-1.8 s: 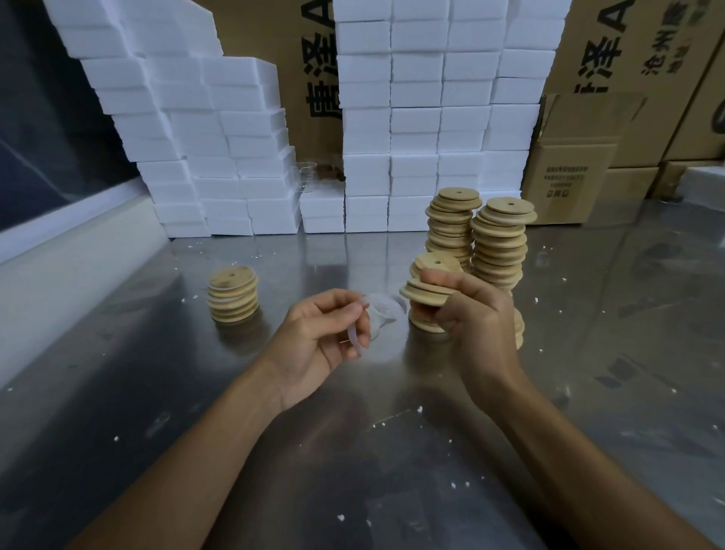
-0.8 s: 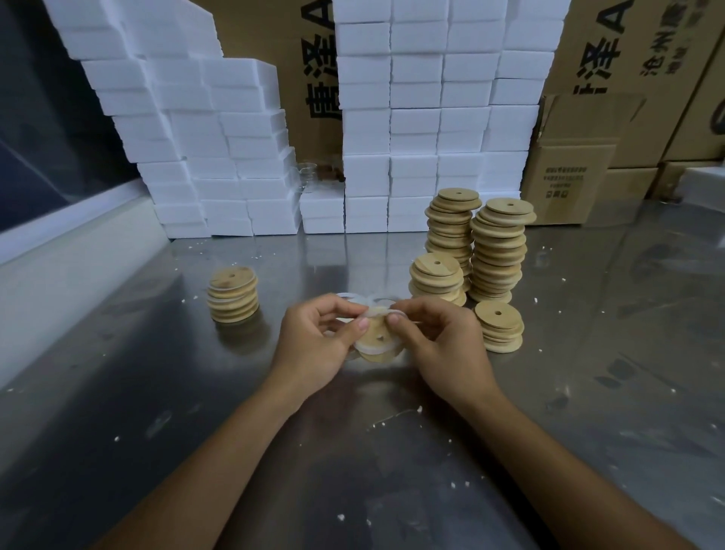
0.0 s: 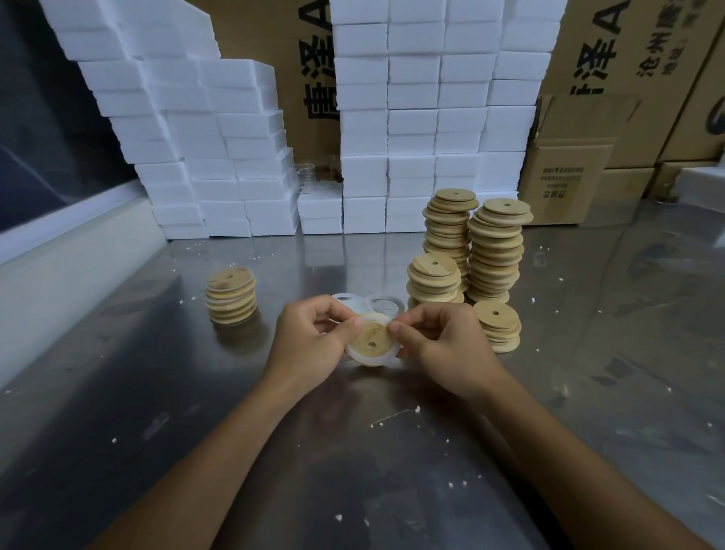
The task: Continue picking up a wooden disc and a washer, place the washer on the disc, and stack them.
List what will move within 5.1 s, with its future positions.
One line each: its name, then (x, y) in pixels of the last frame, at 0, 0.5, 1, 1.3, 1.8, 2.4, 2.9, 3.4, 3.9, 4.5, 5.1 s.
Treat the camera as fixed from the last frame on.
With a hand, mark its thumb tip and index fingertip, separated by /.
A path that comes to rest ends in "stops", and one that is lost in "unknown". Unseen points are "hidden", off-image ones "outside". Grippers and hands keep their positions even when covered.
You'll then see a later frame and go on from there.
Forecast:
round wooden disc with hole: (373, 339) (371, 339) (372, 340) (370, 339) (368, 338) (358, 337) (360, 338) (368, 334) (373, 339) (374, 337) (371, 345)
translucent white ring washer: (373, 359) (372, 359) (373, 360) (371, 358) (368, 361) (358, 356) (359, 357) (368, 355) (372, 358) (375, 356) (370, 347)
left hand: (357, 322)/(356, 324) (357, 321)/(356, 323) (352, 325)/(349, 328) (351, 322)/(349, 326) (348, 326)/(345, 325) (353, 328)/(361, 304) (360, 331)/(365, 314) (361, 331)/(349, 320) (360, 331)/(357, 324) (357, 332)/(355, 329) (369, 327)/(372, 314)

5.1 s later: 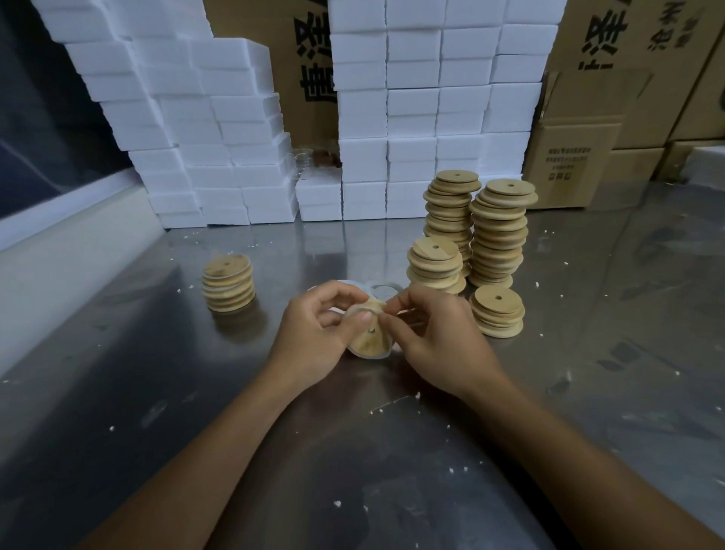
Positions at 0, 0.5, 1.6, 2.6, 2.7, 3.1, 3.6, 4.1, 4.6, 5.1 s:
round wooden disc with hole: (370, 331) (366, 326) (369, 318) (371, 323) (366, 323) (364, 318) (366, 321) (371, 323) (366, 319) (360, 319)
translucent white ring washer: (369, 333) (365, 317) (369, 306) (365, 312) (364, 312) (364, 307) (364, 309) (371, 310) (368, 308) (361, 307)
left hand: (368, 313)/(371, 299) (364, 313)/(368, 299) (354, 304)/(353, 299) (370, 311)/(368, 303) (366, 309)/(362, 304) (356, 304)/(351, 298) (354, 312)/(357, 299) (358, 311)/(358, 309) (349, 310)/(348, 310) (341, 310)/(337, 313)
right hand: (385, 316)/(388, 317) (386, 312)/(387, 314) (388, 301)/(388, 306) (390, 308)/(386, 310) (383, 312)/(381, 311) (392, 302)/(389, 309) (385, 308)/(385, 317) (386, 312)/(386, 311) (386, 324)/(392, 321) (379, 328)/(386, 327)

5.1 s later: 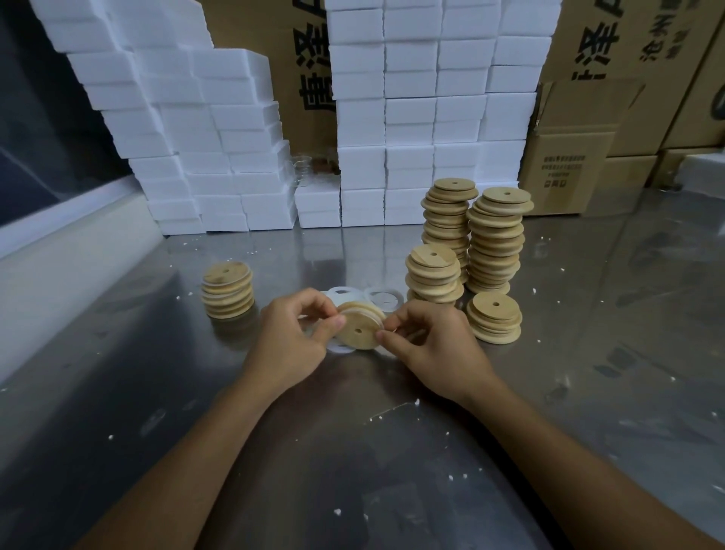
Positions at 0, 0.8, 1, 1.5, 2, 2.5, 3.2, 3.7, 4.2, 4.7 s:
round wooden disc with hole: (359, 327) (308, 294) (257, 324) (221, 319) stops
translucent white ring washer: (360, 315) (308, 303) (259, 327) (222, 322) stops
round wooden disc with hole: (495, 308) (495, 308) (495, 308) (482, 299) (483, 301) (464, 273) (399, 301) (378, 331) (380, 335) (370, 329)
translucent white ring washer: hidden hidden hidden hidden hidden (353, 334) (347, 323) (363, 328) (368, 323) (369, 324)
left hand: (340, 317)/(337, 320) (280, 289)/(280, 294) (226, 309)/(237, 318) (203, 304)/(196, 313) (304, 314)/(298, 305) (349, 328)/(352, 335) (343, 304)/(347, 287) (353, 302)/(356, 304) (366, 317)/(367, 313) (356, 314)/(363, 305)
right hand: (378, 335)/(385, 334) (386, 311)/(390, 311) (401, 302)/(400, 304) (461, 288)/(466, 279) (463, 301)/(480, 291) (447, 265)/(461, 251) (385, 296)/(381, 286) (372, 302)/(359, 324) (382, 300)/(368, 298) (389, 309)/(387, 310)

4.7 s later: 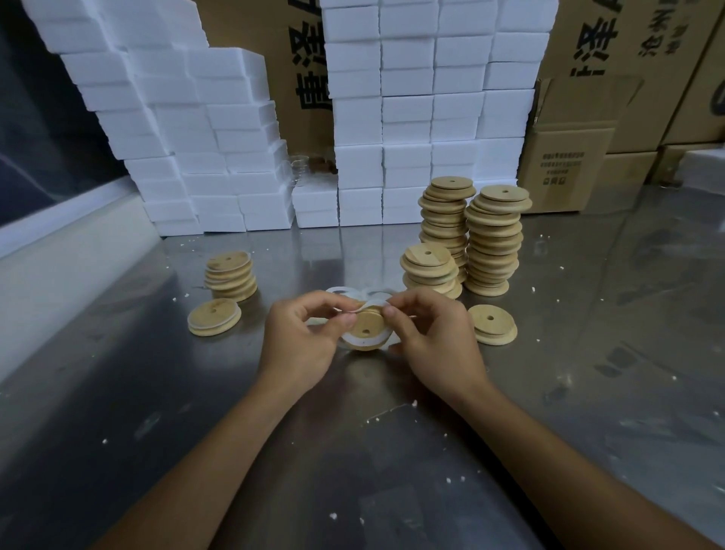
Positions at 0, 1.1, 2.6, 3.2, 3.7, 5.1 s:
left hand: (353, 315)/(359, 306) (348, 312)/(349, 305) (360, 309)/(364, 294) (350, 319)/(352, 316) (343, 323)/(343, 316) (359, 321)/(353, 319)

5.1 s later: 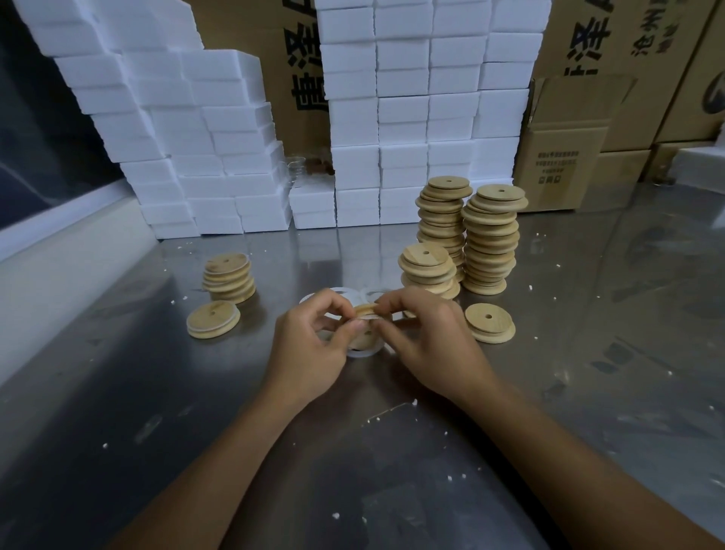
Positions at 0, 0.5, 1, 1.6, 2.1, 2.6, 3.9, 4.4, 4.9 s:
round wooden disc with hole: (365, 328) (367, 330) (365, 329) (362, 331) (362, 331) (368, 325) (373, 309) (367, 301) (269, 283)
translucent white ring washer: (366, 321) (368, 321) (366, 319) (361, 320) (363, 320) (367, 318) (374, 301) (368, 298) (270, 291)
left hand: (358, 321)/(353, 320) (354, 327)/(351, 323) (350, 326)/(344, 322) (341, 330)/(332, 330) (339, 333)/(329, 332) (350, 336)/(334, 334) (355, 322)/(342, 325) (336, 306)/(337, 314) (240, 291)/(242, 290)
right hand: (378, 320)/(381, 312) (388, 318)/(386, 320) (386, 321)/(389, 323) (384, 324)/(384, 324) (389, 326)/(388, 325) (392, 320)/(394, 327) (376, 313)/(397, 305) (372, 313)/(392, 301) (387, 304)/(389, 308)

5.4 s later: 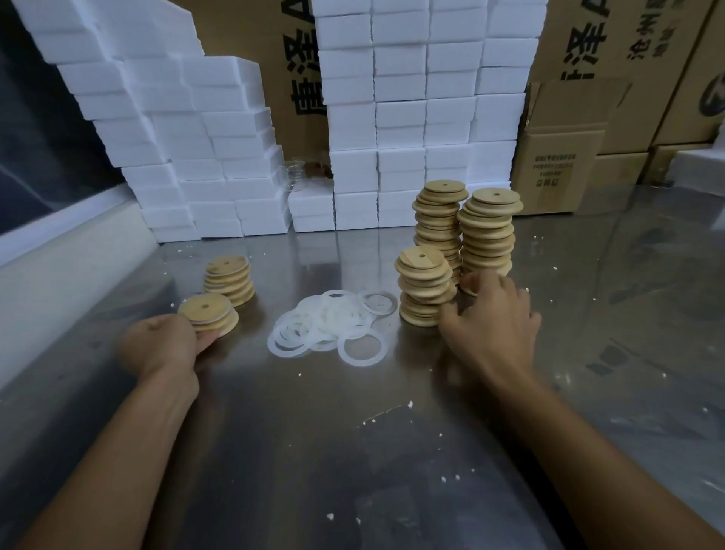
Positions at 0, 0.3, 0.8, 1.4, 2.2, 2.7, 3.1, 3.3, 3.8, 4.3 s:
round wooden disc with hole: (468, 325) (458, 325) (428, 363) (390, 354) (367, 326) (363, 333) (362, 334) (361, 333) (360, 335) (360, 326)
translucent white ring washer: (362, 347) (362, 347) (372, 349) (345, 336) (364, 323) (363, 341) (361, 345) (360, 345) (359, 343) (360, 334)
left hand: (181, 331)/(185, 316) (190, 320)/(193, 305) (367, 351)/(366, 356) (325, 310)/(334, 302) (352, 322)/(349, 308) (347, 318)/(346, 318) (343, 325)/(342, 321) (340, 329)/(339, 324) (336, 334)/(334, 335) (337, 329)/(333, 327)
right hand: (449, 302)/(463, 287) (447, 327)/(453, 317) (393, 334)/(415, 328) (368, 341)/(376, 341) (378, 307)/(379, 312) (379, 318)/(380, 321) (380, 323)/(382, 326) (380, 325)/(383, 330) stops

